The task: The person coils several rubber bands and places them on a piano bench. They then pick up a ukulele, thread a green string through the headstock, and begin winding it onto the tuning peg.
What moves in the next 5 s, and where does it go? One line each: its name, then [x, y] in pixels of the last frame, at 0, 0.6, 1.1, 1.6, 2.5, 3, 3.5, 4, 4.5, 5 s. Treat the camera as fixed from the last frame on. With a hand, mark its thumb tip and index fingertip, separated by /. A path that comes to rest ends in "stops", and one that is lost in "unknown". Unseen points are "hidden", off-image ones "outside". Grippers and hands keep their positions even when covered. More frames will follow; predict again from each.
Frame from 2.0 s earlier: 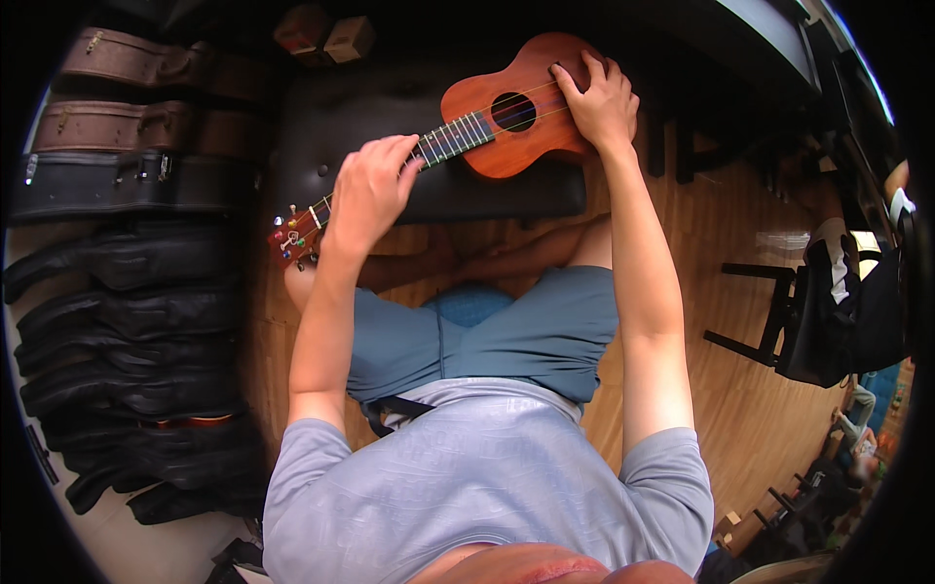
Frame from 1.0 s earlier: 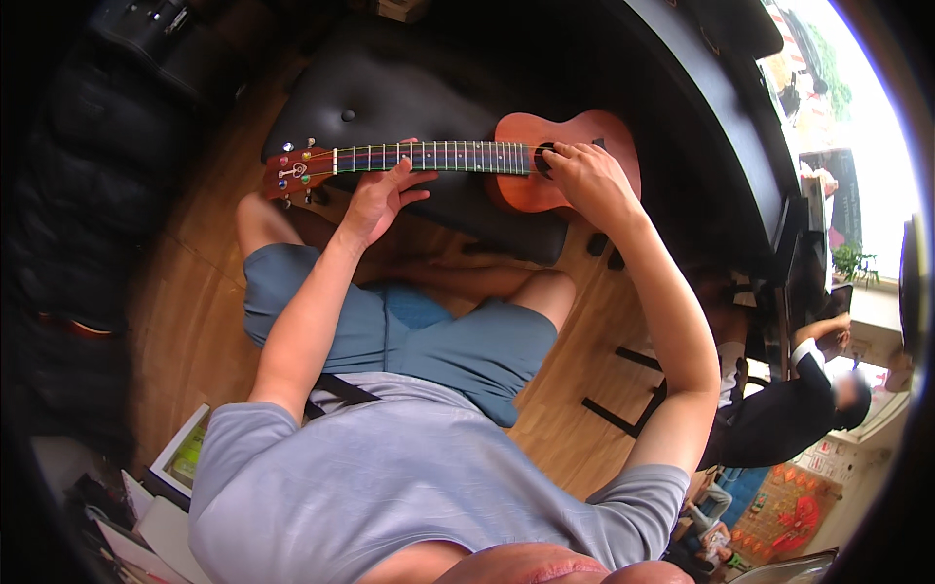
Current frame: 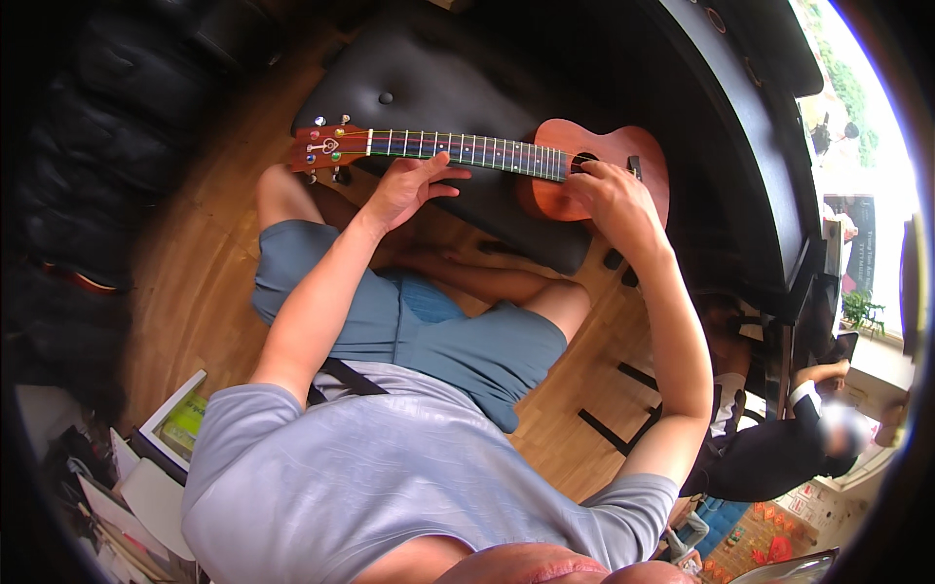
left hand: [442, 154]/[457, 150] [440, 155]/[453, 151] [449, 155]/[463, 148] [451, 157]/[467, 153] [458, 157]/[472, 151] [455, 157]/[470, 150] [460, 167]/[473, 154] [467, 186]/[470, 180] [408, 125]/[418, 122] [410, 127]/[426, 125]
right hand: [588, 192]/[577, 178] [591, 146]/[592, 146] [598, 154]/[599, 145] [575, 193]/[572, 187] [602, 152]/[604, 151] [592, 171]/[593, 154] [600, 139]/[601, 131] [599, 140]/[598, 132] [595, 141]/[595, 133] [582, 146]/[596, 127]

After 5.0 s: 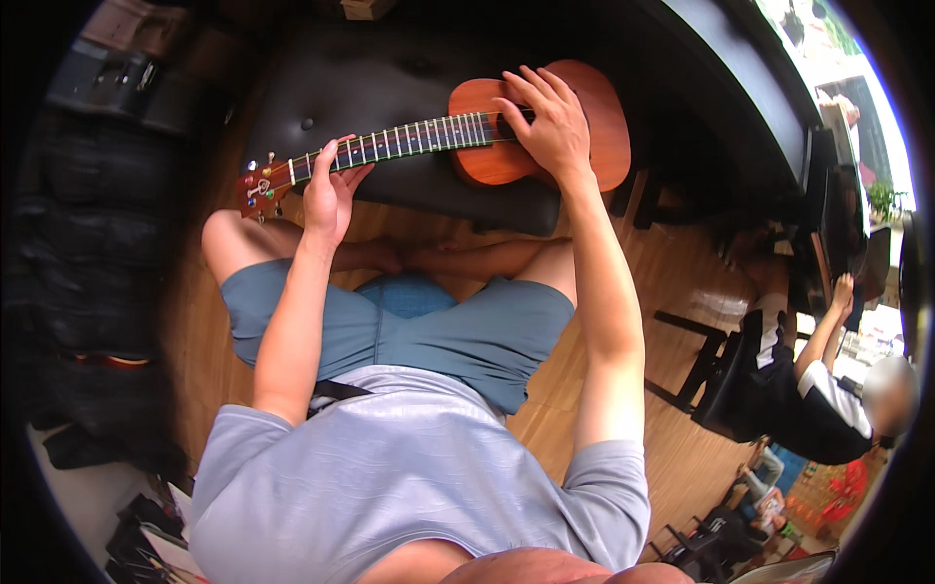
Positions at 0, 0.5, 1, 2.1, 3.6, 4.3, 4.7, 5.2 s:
left hand: [330, 145]/[349, 137] [335, 144]/[346, 139] [301, 162]/[332, 159] [277, 200]/[282, 209] [291, 194]/[296, 203] [285, 195]/[297, 202] [280, 199]/[290, 207] [289, 193]/[299, 199]

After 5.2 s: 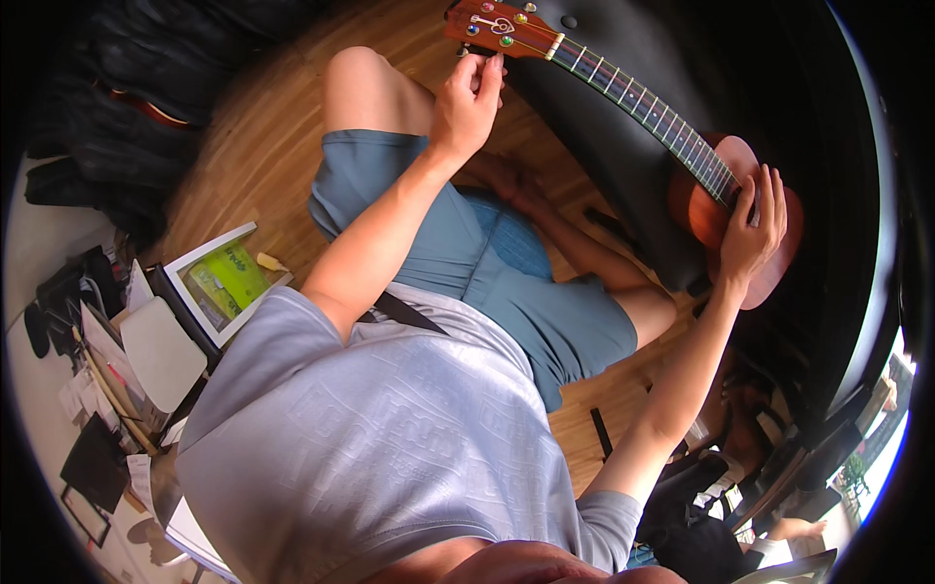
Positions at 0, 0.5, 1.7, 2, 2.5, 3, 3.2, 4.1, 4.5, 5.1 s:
reddish-brown wooden ukulele: [697, 155] [713, 171] [699, 159] [704, 162] [706, 163] [708, 162] [708, 165] stops
left hand: [501, 61]/[500, 75] [499, 58]/[501, 72] [488, 56]/[508, 69] [502, 58]/[508, 70] [493, 57]/[518, 71] [513, 65]/[510, 73] [501, 61]/[526, 81] [521, 74]/[520, 87] [508, 67]/[520, 80] [529, 71]/[531, 87]
right hand: [748, 181]/[761, 165] [634, 126]/[641, 109] [613, 94]/[620, 85] [621, 104]/[622, 87] [620, 103]/[620, 88] [631, 109]/[623, 90] [636, 116]/[633, 98] [628, 107]/[638, 105] stops

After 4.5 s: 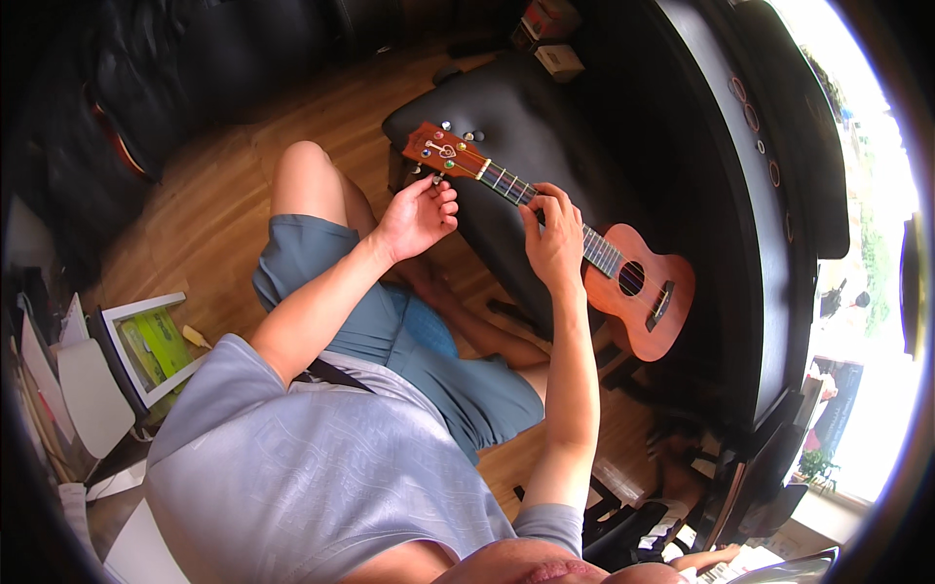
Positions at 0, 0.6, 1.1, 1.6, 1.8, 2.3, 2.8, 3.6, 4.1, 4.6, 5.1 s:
left hand: [434, 175]/[442, 187] [450, 179]/[450, 192] [453, 179]/[456, 198] [452, 179]/[461, 197] [439, 178]/[457, 191] [441, 177]/[450, 188] [440, 179]/[457, 193] [436, 175]/[452, 192] [446, 180]/[444, 190] [435, 173]/[444, 186] [428, 171]/[444, 188]
right hand: [527, 209]/[535, 205] [522, 209]/[534, 203] [499, 194]/[503, 185] [496, 187]/[501, 181] [496, 184]/[502, 180] stops

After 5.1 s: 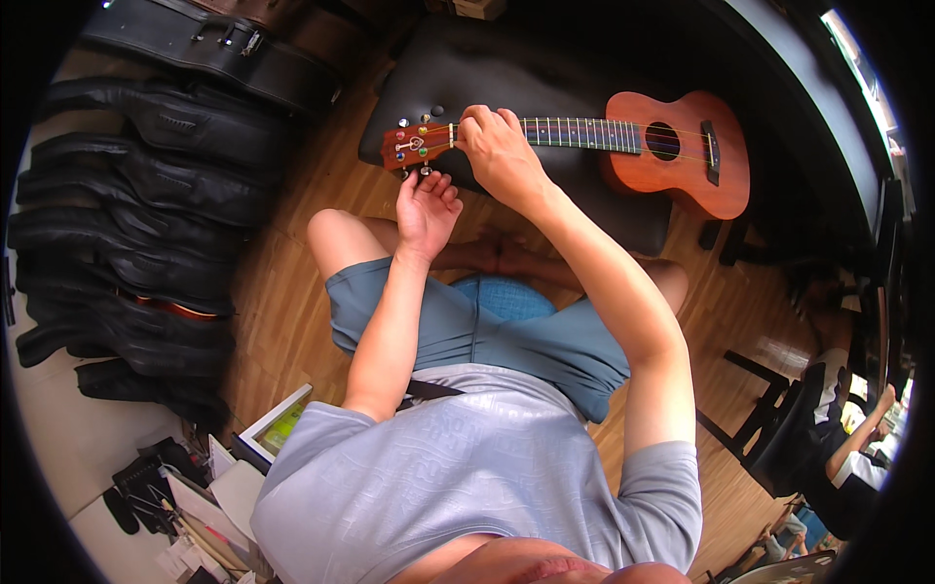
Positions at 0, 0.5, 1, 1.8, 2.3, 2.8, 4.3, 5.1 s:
left hand: [413, 171]/[436, 176] [428, 167]/[438, 174] [432, 166]/[444, 175] [422, 172]/[432, 174] stops
right hand: [461, 140]/[466, 134] [464, 142]/[465, 133] [444, 151]/[443, 141] [440, 150]/[440, 136] stops

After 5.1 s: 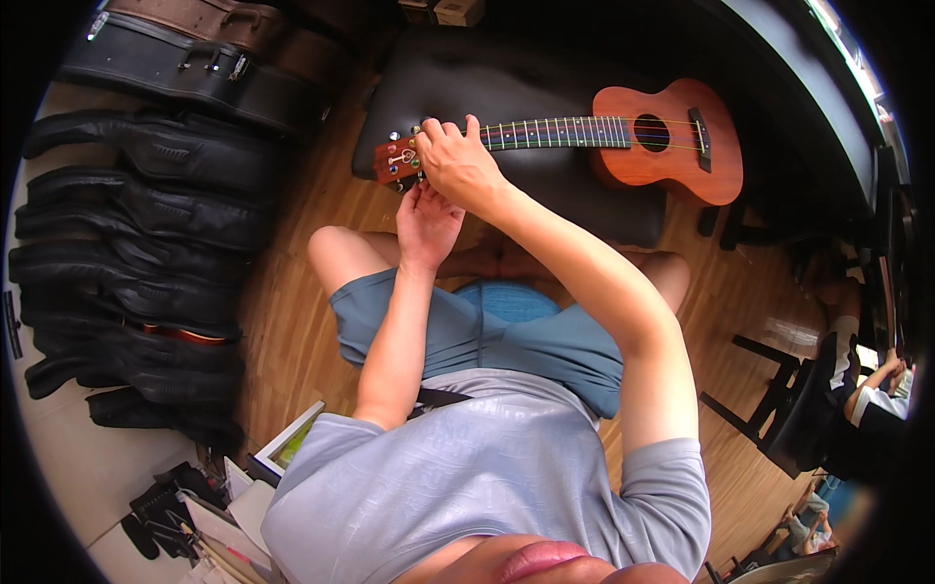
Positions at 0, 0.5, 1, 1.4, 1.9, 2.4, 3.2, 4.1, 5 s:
reddish-brown wooden ukulele: [593, 131] [594, 131] [594, 129] [589, 128] [591, 130] [581, 133] [571, 134] [556, 141] [574, 133]
left hand: [416, 184]/[424, 183] [413, 183]/[426, 178] [421, 177]/[429, 190] [406, 179]/[423, 176] [418, 176]/[435, 187] [434, 176]/[439, 190] [437, 174]/[447, 185] [439, 170]/[446, 193] [430, 170]/[449, 177]
right hand: [429, 157]/[429, 143] [427, 157]/[428, 144] [420, 160]/[423, 145] [419, 159]/[422, 145] [427, 158]/[424, 144] [432, 155]/[430, 145] [438, 142]/[437, 134] [435, 151]/[437, 141] [425, 139]/[429, 126]

